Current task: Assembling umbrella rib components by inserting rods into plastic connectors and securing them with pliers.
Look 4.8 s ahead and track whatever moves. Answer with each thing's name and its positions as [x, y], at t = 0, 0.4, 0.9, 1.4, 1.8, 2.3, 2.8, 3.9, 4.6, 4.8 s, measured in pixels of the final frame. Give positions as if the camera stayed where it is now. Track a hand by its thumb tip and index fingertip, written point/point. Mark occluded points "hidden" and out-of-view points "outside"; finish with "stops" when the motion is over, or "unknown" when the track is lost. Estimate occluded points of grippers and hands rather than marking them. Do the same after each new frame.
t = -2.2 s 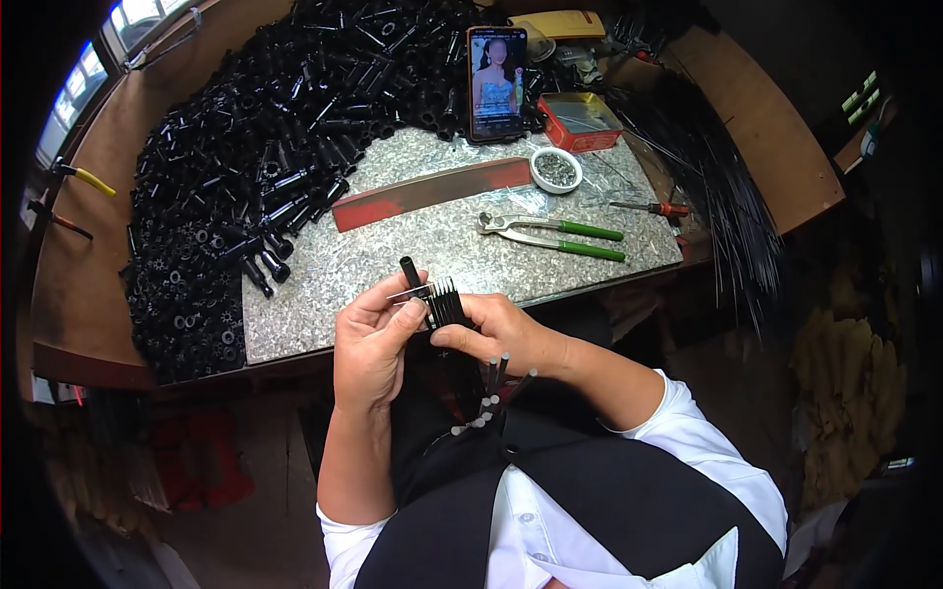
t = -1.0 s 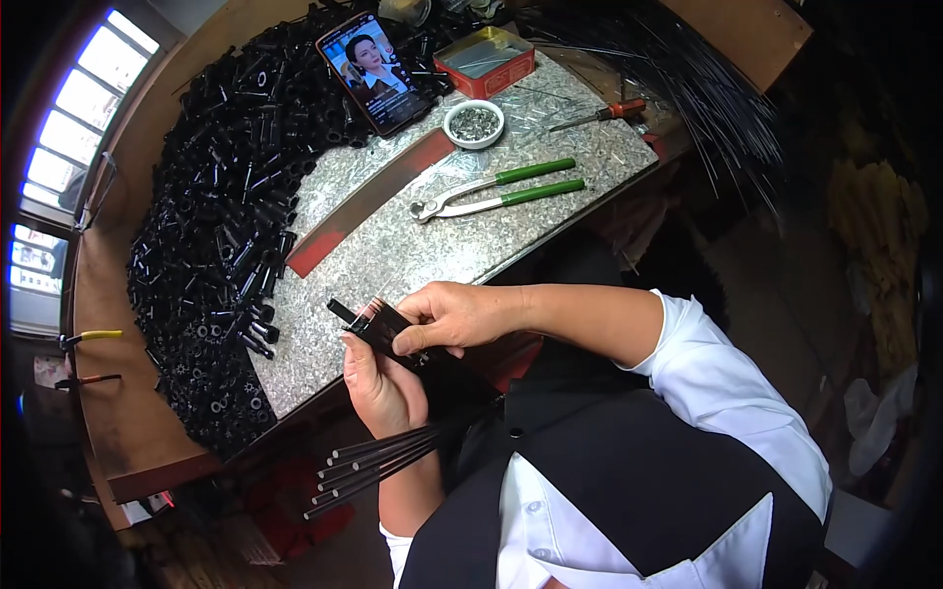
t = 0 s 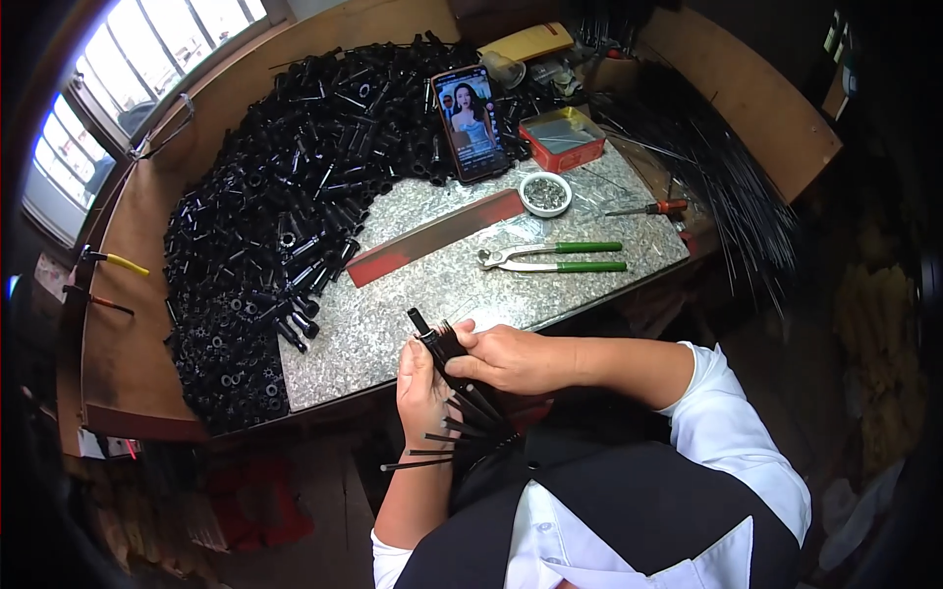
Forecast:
black plastic tubular connector: hidden hidden hidden [373, 230] [442, 262] [429, 272] [418, 297] stops
left hand: [411, 341]/[441, 327] [409, 340]/[437, 309] [407, 337]/[439, 312] [411, 338]/[440, 308] [419, 337]/[449, 307] [421, 333]/[455, 305] [428, 330]/[461, 304] [418, 331]/[456, 319] stops
right hand: [456, 368]/[466, 363] [397, 205]/[401, 199] [358, 191]/[359, 186] [387, 231]/[390, 217] [456, 245]/[439, 244] [441, 245]/[419, 252] [424, 282]/[411, 271] [418, 312]/[399, 263] [442, 348]/[439, 326] [440, 348]/[438, 324]

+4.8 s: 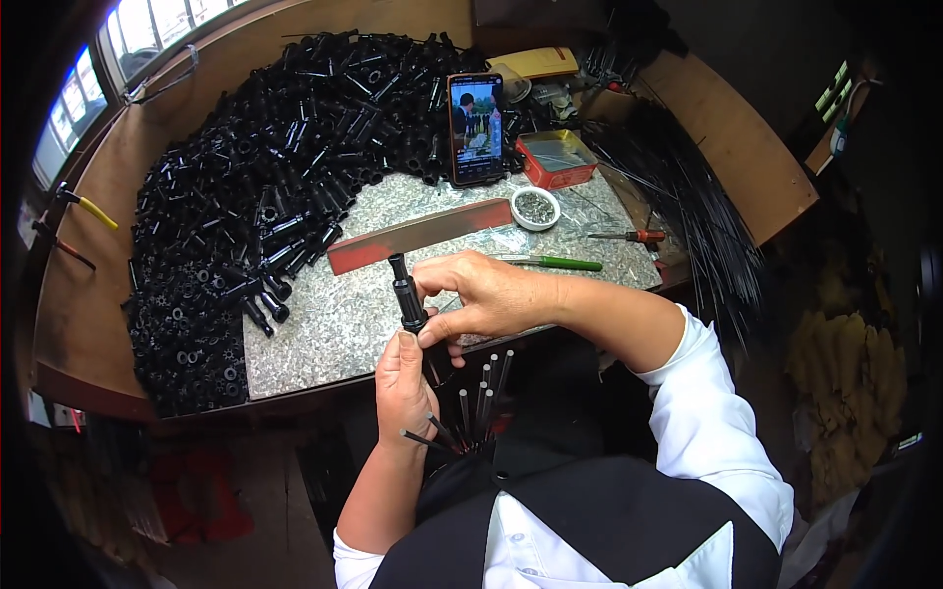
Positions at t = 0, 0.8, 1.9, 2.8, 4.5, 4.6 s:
black umbrella rib and shaft assembly: [438, 364] [434, 377] [420, 374] [409, 382] [338, 394] [339, 393]
black plastic tubular connector: [407, 294] [391, 301] [372, 305] [348, 318] [290, 361] [291, 361]
left hand: [403, 330]/[435, 314] [387, 333]/[421, 317] [375, 347]/[399, 316] [363, 355]/[385, 319] [329, 397]/[319, 355] [330, 399]/[320, 355]
right hand: [427, 343]/[425, 319] [423, 346]/[430, 301] [413, 350]/[429, 374] [403, 360]/[411, 381] [355, 401]/[367, 396] [356, 403]/[367, 397]

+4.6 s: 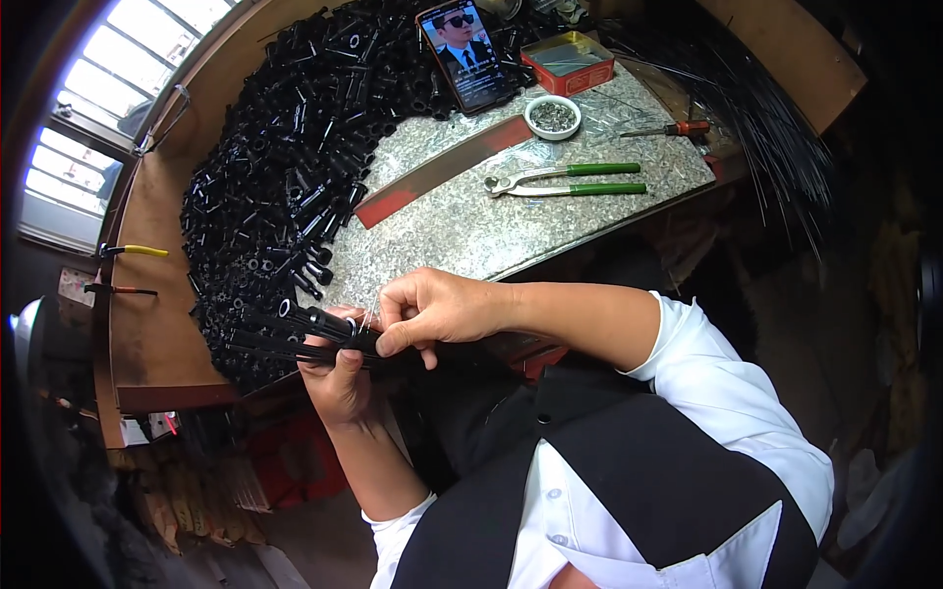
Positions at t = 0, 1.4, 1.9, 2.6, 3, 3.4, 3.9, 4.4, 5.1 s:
black umbrella rib and shaft assembly: [365, 342] [347, 357] [354, 360] [377, 341] [385, 345] [392, 363] [384, 359] [392, 353] [401, 350]
black plastic tubular connector: [317, 321] [318, 347] [323, 349] [344, 330] [348, 342] [356, 364] [332, 359] [354, 350] [373, 348]
green-handled pliers: [564, 181] [564, 181] [564, 181] [560, 183] [552, 178] [523, 208] [511, 225] [480, 271] [519, 357]
left hand: [354, 348]/[346, 309] [363, 333]/[335, 325] [369, 335]/[344, 330] [391, 316]/[384, 316] [399, 319]/[391, 325] [374, 400]/[387, 345] [363, 389]/[382, 350] [417, 372]/[376, 303] [438, 379]/[431, 325]
right hand: [381, 348]/[396, 340] [368, 352]/[379, 326] [377, 351]/[379, 321] [577, 199]/[588, 178] [568, 195]/[582, 180] [533, 240]/[573, 218] [539, 238]/[557, 220] [501, 262]/[498, 236] [563, 406]/[542, 378]

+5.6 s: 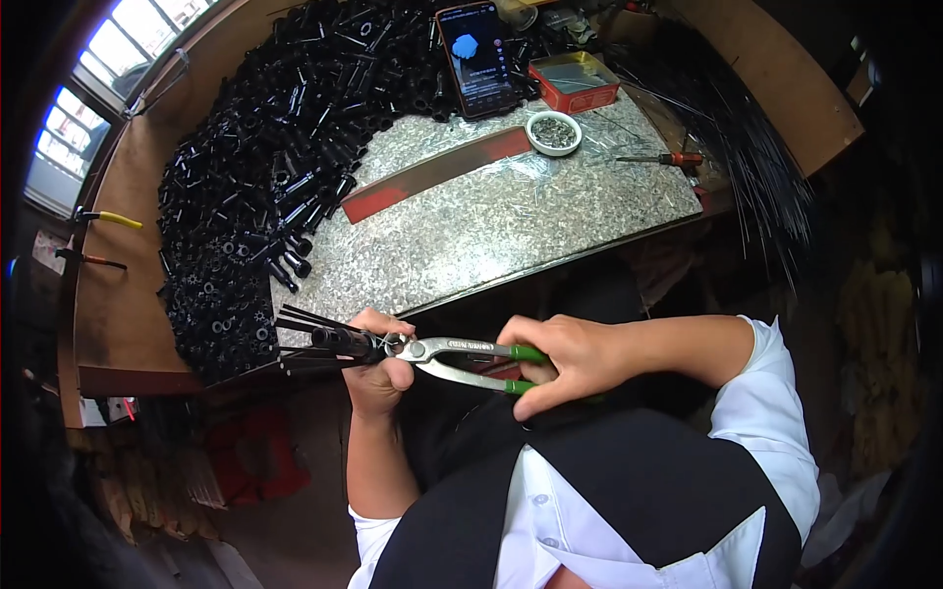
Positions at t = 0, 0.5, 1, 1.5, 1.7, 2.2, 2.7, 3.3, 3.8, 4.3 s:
black umbrella rib and shaft assembly: [376, 349] [380, 342] [391, 344] [374, 352] [378, 353] [403, 350] [375, 332] [399, 351] stops
black plastic tubular connector: [343, 343] [352, 330] [363, 333] [329, 346] [335, 343] [380, 340] [342, 321] [369, 340] hidden hidden
green-handled pliers: [494, 367] [494, 348] [499, 323] [485, 340] [499, 322] [517, 316] [512, 289] [430, 326] [426, 313] [429, 322]
left hand: [402, 387]/[402, 326] [427, 375]/[409, 321] [425, 381]/[401, 308] [401, 376]/[371, 314] [400, 391]/[376, 315] [463, 363]/[400, 331] [374, 361]/[389, 322] [445, 338]/[433, 337] [442, 333]/[435, 327] [438, 327]/[426, 328]
right hand: [524, 407]/[518, 365] [529, 389]/[520, 354] [532, 344]/[504, 314] [509, 368]/[517, 351] [537, 339]/[522, 297] [565, 290]/[548, 268] [526, 321]/[526, 299] [456, 351]/[448, 332] [446, 344]/[442, 311] [459, 340]/[445, 315]

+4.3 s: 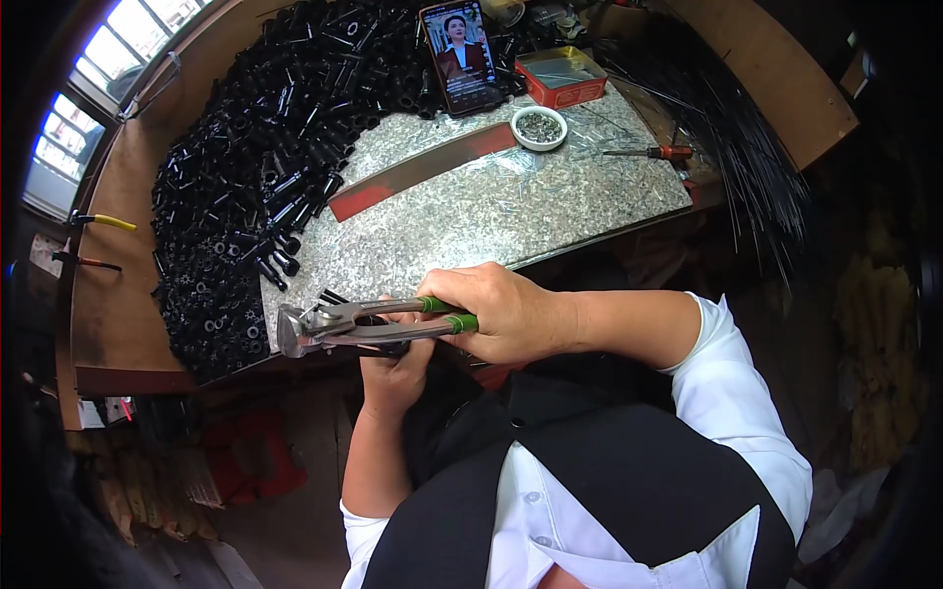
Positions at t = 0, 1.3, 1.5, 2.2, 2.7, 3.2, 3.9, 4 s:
black umbrella rib and shaft assembly: [389, 345] [368, 339] [371, 333] [381, 326] [406, 361] [386, 357] [395, 342] [399, 340]
black plastic tubular connector: hidden [339, 324] [344, 316] [356, 308] [385, 359] [360, 355] [375, 333] [384, 331]
green-handled pliers: [410, 317] [498, 243] [496, 247] [509, 263] [539, 371] [523, 363] [510, 330] [518, 313]
left hand: [424, 323]/[412, 323] [417, 346]/[378, 331] [419, 339]/[383, 308] [432, 328]/[392, 300] [449, 405]/[441, 335] [422, 405]/[415, 328] [447, 384]/[432, 318] [453, 375]/[429, 303]
right hand: [443, 335]/[428, 310] [509, 232]/[539, 214] [509, 233]/[540, 218] [547, 247]/[564, 249] [582, 409]/[562, 401] [547, 360]/[554, 378] [550, 351]/[515, 303] [553, 320]/[512, 282]

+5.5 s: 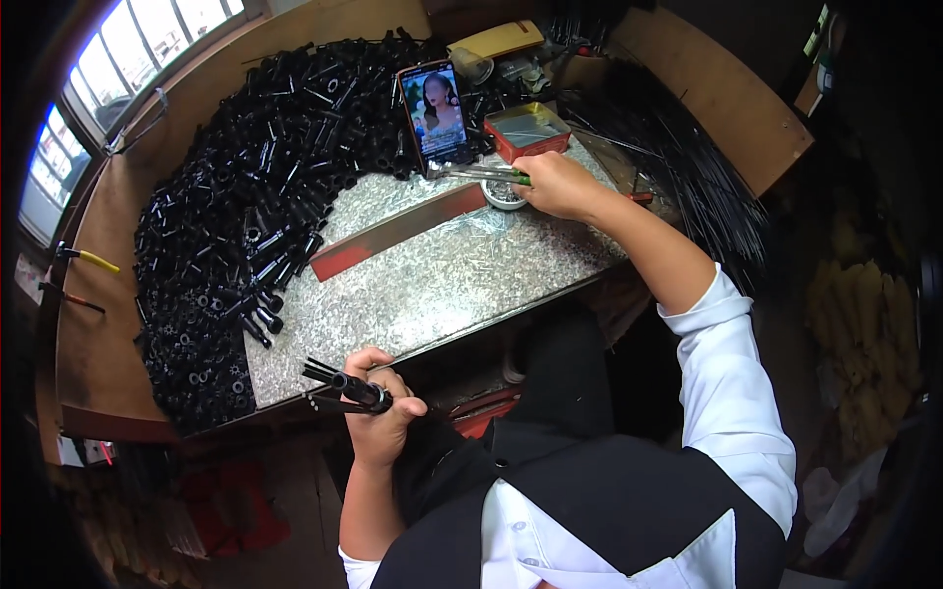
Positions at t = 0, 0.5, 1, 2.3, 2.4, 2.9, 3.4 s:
black umbrella rib and shaft assembly: [377, 399] [379, 401] [378, 400] [386, 401] [386, 403] [380, 411] [366, 416]
black plastic tubular connector: [357, 390] [359, 391] [359, 389] [367, 391] [367, 394] [359, 403] [344, 410]
green-handled pliers: [504, 177] [479, 191] [498, 169] [439, 348] [436, 351] [417, 369] [412, 378]
left hand: [426, 401]/[387, 359] [429, 397]/[386, 360] [427, 393]/[387, 357] [425, 417]/[376, 329] [424, 422]/[374, 329] [413, 432]/[367, 341] [404, 436]/[350, 347]
right hand: [516, 188]/[522, 180] [505, 193]/[504, 186] [512, 183]/[515, 172] [408, 388]/[403, 384] [406, 391]/[401, 387] [398, 405]/[389, 389] [382, 414]/[386, 404]

